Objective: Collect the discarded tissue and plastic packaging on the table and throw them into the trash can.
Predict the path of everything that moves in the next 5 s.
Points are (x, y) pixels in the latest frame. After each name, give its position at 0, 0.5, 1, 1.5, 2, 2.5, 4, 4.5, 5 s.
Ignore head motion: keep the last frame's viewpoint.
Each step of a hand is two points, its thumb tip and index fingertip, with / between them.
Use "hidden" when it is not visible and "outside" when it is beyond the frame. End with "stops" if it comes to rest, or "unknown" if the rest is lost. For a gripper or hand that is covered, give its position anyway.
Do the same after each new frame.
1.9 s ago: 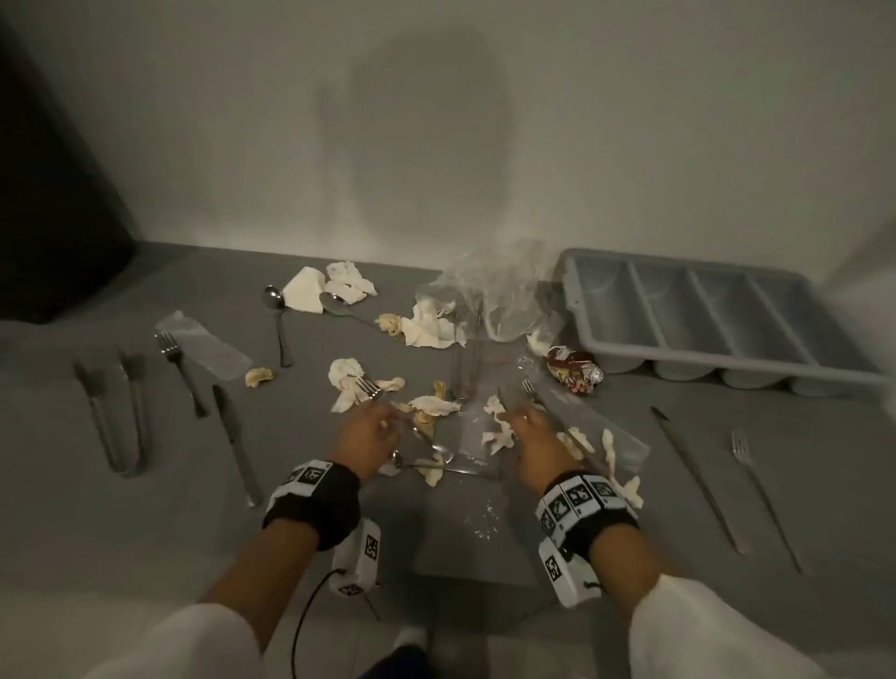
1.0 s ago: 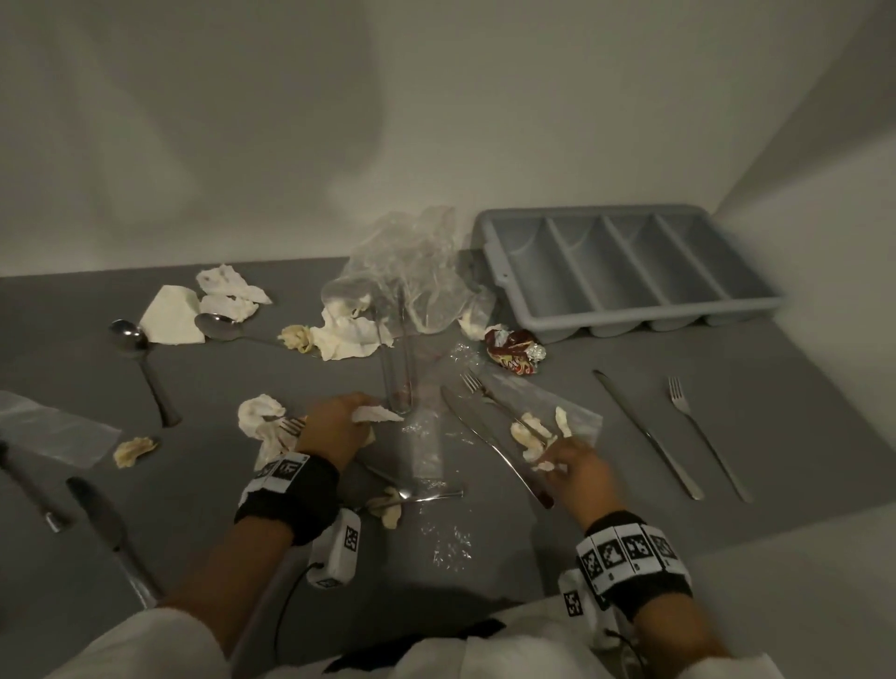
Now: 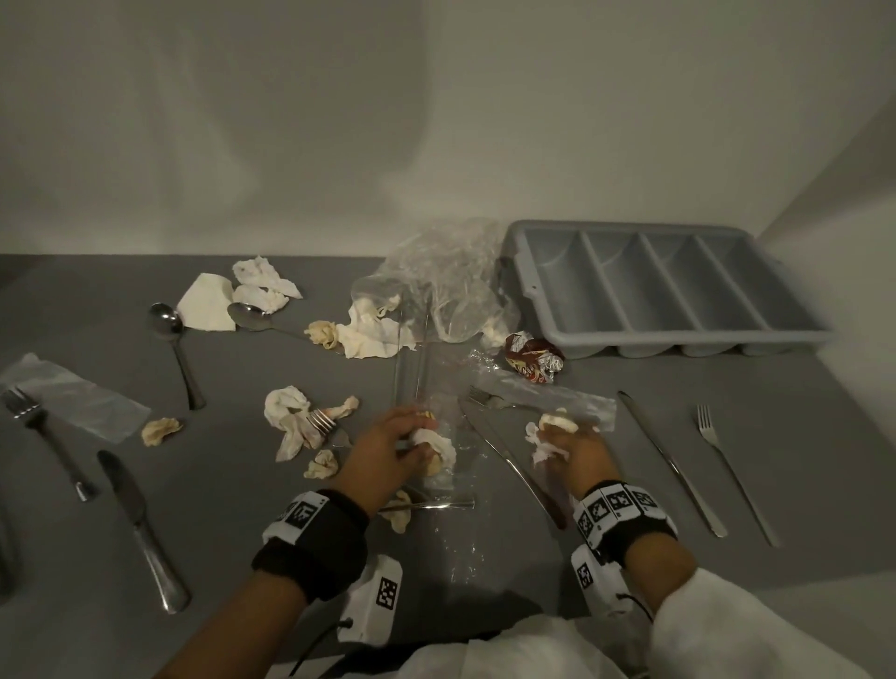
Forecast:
white and yellow tissue scraps with clear film: (434, 449) (453, 457) (462, 466) (571, 395) outside outside outside hidden hidden
torn white tissue scraps: (547, 437) (557, 439) (625, 425) (743, 514) outside outside outside hidden hidden
left hand: (431, 449)/(443, 429) (446, 457)/(458, 440) (442, 457)/(454, 447) (562, 393)/(578, 363) outside outside unknown
right hand: (546, 461)/(538, 433) (557, 435)/(557, 451) (625, 425)/(635, 414) (750, 520)/(766, 516) outside outside unknown

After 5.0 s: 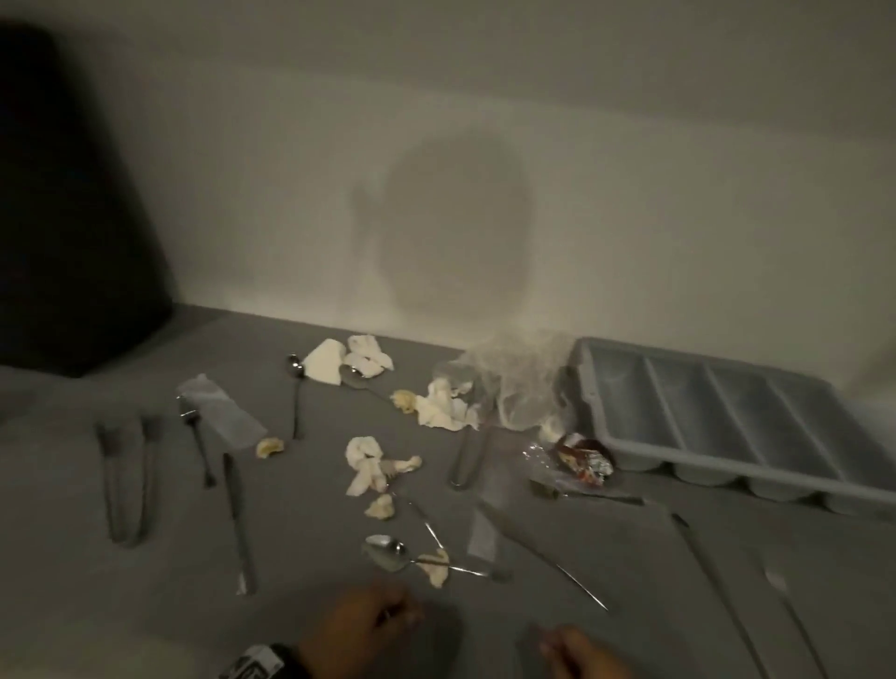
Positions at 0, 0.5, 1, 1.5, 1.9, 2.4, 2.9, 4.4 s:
clear plastic sleeve with yellowish scrap: (221, 410) (221, 410) (205, 401) (274, 412) (264, 372) (353, 337) (341, 337) (486, 407)
flat white napkin: (325, 361) (325, 361) (325, 361) (325, 361) (325, 361) (326, 369) (320, 326) (451, 423)
crumpled white tissue wad: (368, 465) (349, 453) (352, 443) (366, 404) (346, 451) (357, 474) (417, 408) (563, 473)
large stained crumpled tissue: (444, 406) (444, 406) (444, 406) (444, 406) (444, 406) (444, 406) (434, 403) (567, 483)

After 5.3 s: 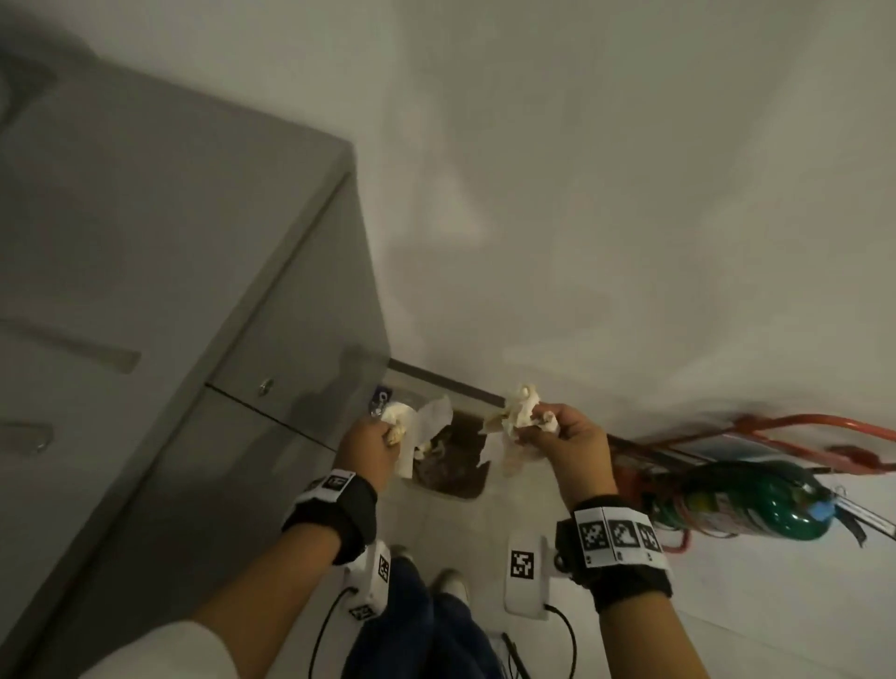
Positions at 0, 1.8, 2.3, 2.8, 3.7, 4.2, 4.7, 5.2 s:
flat white napkin: (402, 431) (421, 462) hidden hidden hidden hidden hidden hidden
crumpled white tissue wad: (515, 423) (439, 446) hidden hidden hidden hidden hidden hidden
large stained crumpled tissue: (510, 427) (436, 446) hidden hidden hidden hidden hidden hidden

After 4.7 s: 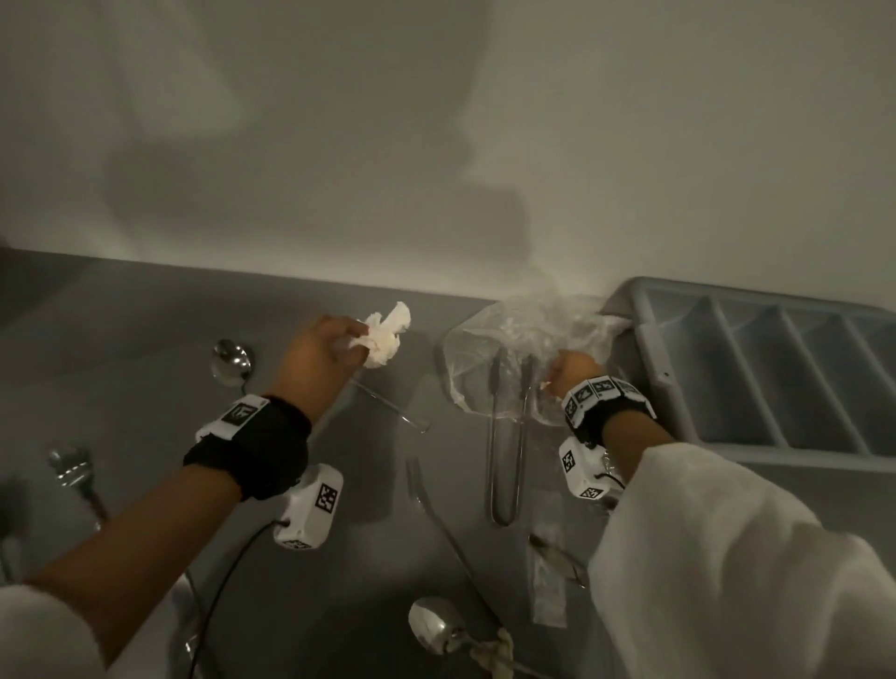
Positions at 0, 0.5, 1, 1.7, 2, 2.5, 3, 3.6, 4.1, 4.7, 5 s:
ragged white tissue: (382, 335) (397, 383) (402, 396) (425, 404) (504, 416) (522, 453) (491, 417) (486, 640) (511, 636) (505, 638) (504, 571)
clear plastic bag: (529, 350) (575, 277) (612, 231) (687, 237) (685, 234) (706, 281) (798, 421) outside outside outside outside
metal serving tongs: (507, 441) (522, 422) (523, 454) (545, 448) (571, 430) (562, 396) (504, 399) (481, 430) stops
left hand: (359, 349)/(364, 334) (373, 412)/(376, 391) (374, 427)/(379, 406) (398, 436)/(409, 421) (490, 449)/(490, 421) (511, 460)/(513, 451) (490, 443)/(480, 423) outside/(474, 669) outside/(496, 668) outside/(518, 661) (541, 652)/(527, 645)
right hand: (548, 390)/(548, 376) (591, 320)/(582, 313) (660, 256)/(637, 244) (744, 218)/(723, 223) (712, 225)/(695, 237) (840, 260)/(829, 258) outside outside outside outside outside

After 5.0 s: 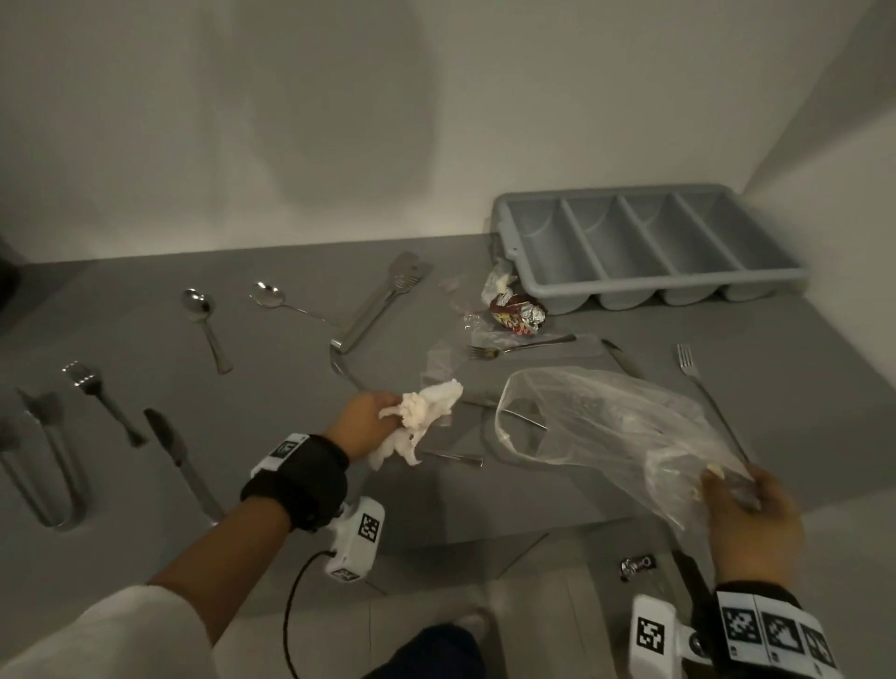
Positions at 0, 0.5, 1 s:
ragged white tissue: (417, 414) (475, 416) (568, 335)
clear plastic bag: (619, 431) (623, 422) (760, 479)
left hand: (407, 412)/(405, 420) (457, 425)/(459, 412) (542, 338)/(557, 326)
right hand: (713, 471)/(731, 462) (714, 464)/(734, 457) (866, 572)/(895, 570)

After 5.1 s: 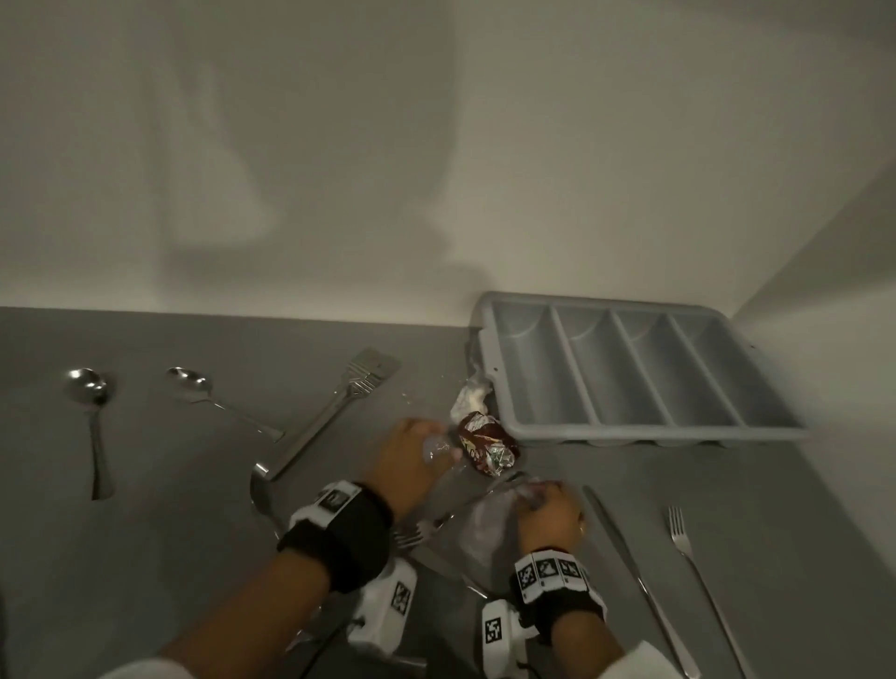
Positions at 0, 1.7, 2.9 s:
red foil snack wrapper: (486, 444) (209, 467) outside
clear plastic wrapper: (493, 515) (419, 412) outside
left hand: (462, 453)/(448, 432) (238, 485)/(194, 434) outside
right hand: (527, 500)/(530, 489) (411, 434)/(415, 408) outside

